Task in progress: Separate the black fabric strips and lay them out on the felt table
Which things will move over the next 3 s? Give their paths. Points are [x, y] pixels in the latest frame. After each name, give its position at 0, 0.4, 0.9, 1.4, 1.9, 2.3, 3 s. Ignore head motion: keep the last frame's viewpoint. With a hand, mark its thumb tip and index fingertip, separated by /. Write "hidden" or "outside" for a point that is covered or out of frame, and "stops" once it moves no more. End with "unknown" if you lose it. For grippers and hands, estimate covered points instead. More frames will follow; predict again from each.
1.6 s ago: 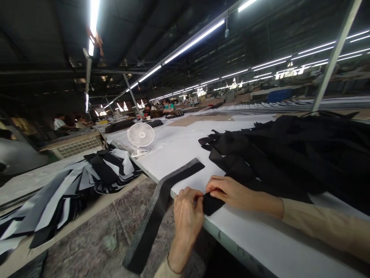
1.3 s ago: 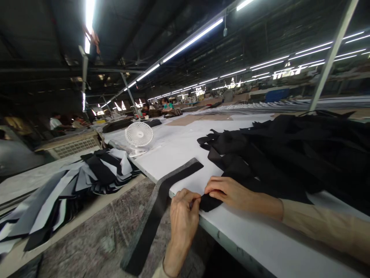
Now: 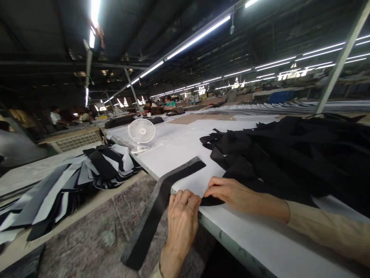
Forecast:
black fabric strip: [212, 201] [211, 204] [212, 203] [212, 205] [214, 212] [233, 198] [295, 215]
black fabric strip with gray edge: [161, 195] [161, 195] [161, 195] [161, 195] [161, 195] [161, 195] [187, 175]
left hand: [196, 198]/[201, 204] [196, 199]/[199, 201] [196, 201]/[201, 205] [181, 208]/[188, 201] [204, 240]/[213, 247] [206, 215]/[212, 218] [180, 170]/[182, 170]
right hand: [214, 193]/[204, 198] [219, 194]/[203, 201] [219, 194]/[204, 201] [216, 197]/[198, 204] [213, 191]/[205, 192] [211, 213]/[200, 193] [222, 185]/[210, 177]

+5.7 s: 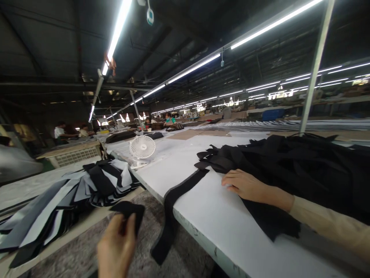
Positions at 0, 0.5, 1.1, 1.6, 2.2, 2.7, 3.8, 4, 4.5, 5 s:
black fabric strip with gray edge: hidden [173, 234] [176, 230] [177, 230] [177, 229] [210, 208] [211, 206] [209, 208] [214, 207] [208, 215]
right hand: [230, 187]/[227, 191] [216, 204]/[213, 199] [229, 194]/[222, 193] [229, 194]/[225, 198] [233, 189]/[223, 194] [233, 196]/[221, 197] [233, 197]/[217, 195] [233, 197]/[215, 194] [231, 195]/[213, 192] [233, 199]/[211, 199]

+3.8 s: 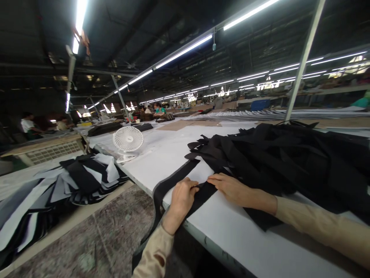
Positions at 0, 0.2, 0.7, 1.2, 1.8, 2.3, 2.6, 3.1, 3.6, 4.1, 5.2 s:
black fabric strip with gray edge: [201, 196] [199, 199] [204, 197] [197, 205] [199, 204] [201, 200] [202, 202] [201, 202] [199, 197] [197, 200] [197, 199]
left hand: [197, 187]/[201, 184] [190, 194]/[196, 192] [199, 187]/[204, 189] [190, 197]/[197, 198] [197, 191]/[201, 188] [194, 194]/[201, 194] [201, 187]/[203, 184] [196, 194]/[202, 196] [192, 195]/[198, 191] [187, 196]/[195, 191] [186, 198]/[193, 195]
right hand: [222, 186]/[206, 185] [222, 185]/[204, 184] [220, 184]/[202, 182] [222, 187]/[200, 188] [220, 186]/[202, 185] [222, 185]/[200, 184] [220, 186]/[202, 184] [221, 187]/[200, 189] [217, 185]/[202, 180] [210, 190]/[200, 185] [211, 189]/[200, 189]

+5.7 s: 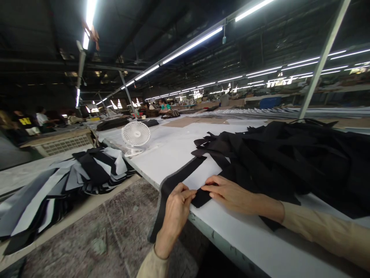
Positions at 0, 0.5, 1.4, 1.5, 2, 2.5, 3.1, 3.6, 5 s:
black fabric strip with gray edge: [201, 198] [199, 199] [198, 199] [198, 202] [227, 217] [232, 192] hidden hidden hidden
black fabric strip with gray edge: [168, 185] [168, 185] [168, 185] [168, 185] [168, 185] [179, 170] [186, 204] [167, 218] [219, 202]
left hand: [193, 193]/[200, 191] [188, 195]/[194, 197] [178, 193]/[184, 193] [179, 192]/[184, 191] [221, 213]/[225, 212] [177, 180]/[180, 177] [175, 237]/[177, 235] [125, 219]/[133, 213] [211, 192]/[212, 190]
right hand: [211, 193]/[201, 189] [210, 196]/[197, 192] [212, 197]/[190, 207] [215, 201]/[191, 214] [213, 184]/[209, 184] [219, 177]/[206, 172] [210, 189]/[207, 193] [210, 206]/[202, 203] [221, 184]/[214, 180]

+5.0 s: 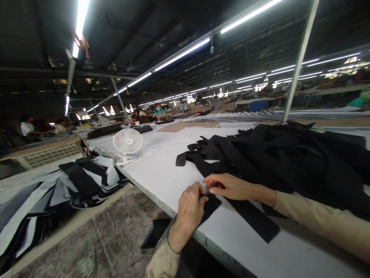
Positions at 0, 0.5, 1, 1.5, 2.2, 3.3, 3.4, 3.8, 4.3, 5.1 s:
black fabric strip with gray edge: [209, 207] [209, 202] [211, 199] [210, 201] [211, 198] [208, 199] [203, 202] [202, 205] [208, 198] [200, 205]
left hand: [203, 197]/[204, 195] [203, 195]/[209, 193] [204, 193]/[211, 190] [201, 193]/[211, 192] [203, 190]/[211, 188] [203, 191]/[209, 186] [199, 195]/[205, 189] [193, 198]/[202, 198] [204, 188]/[210, 189] [193, 197]/[201, 199]
right hand: [212, 189]/[206, 185] [219, 186]/[212, 185] [216, 183]/[210, 186] [214, 186]/[215, 191] [218, 186]/[209, 188] [219, 189]/[207, 185] [219, 188]/[207, 184] [225, 190]/[205, 190] [219, 185]/[204, 184] [222, 190]/[201, 189]

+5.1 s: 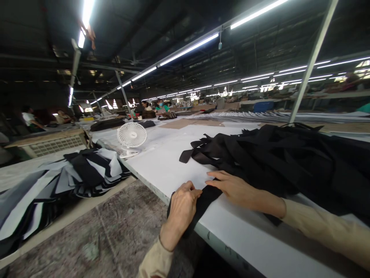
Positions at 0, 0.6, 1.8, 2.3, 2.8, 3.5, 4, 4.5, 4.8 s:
black fabric strip with gray edge: [204, 200] [183, 207] [198, 207] [204, 198] [199, 201] [199, 202] [201, 201] [199, 201] [195, 204]
left hand: [196, 192]/[204, 195] [156, 199]/[155, 203] [192, 197]/[198, 198] [201, 188]/[204, 186] [192, 194]/[198, 194] [189, 196]/[195, 198] [194, 193]/[199, 192] [189, 197]/[194, 202] [184, 194]/[188, 193]
right hand: [225, 187]/[204, 185] [224, 192]/[204, 189] [221, 193]/[198, 194] [223, 188]/[205, 180] [222, 190]/[200, 189] [222, 190]/[201, 188] [215, 191]/[199, 188] [216, 193]/[195, 193] [209, 197]/[192, 197]

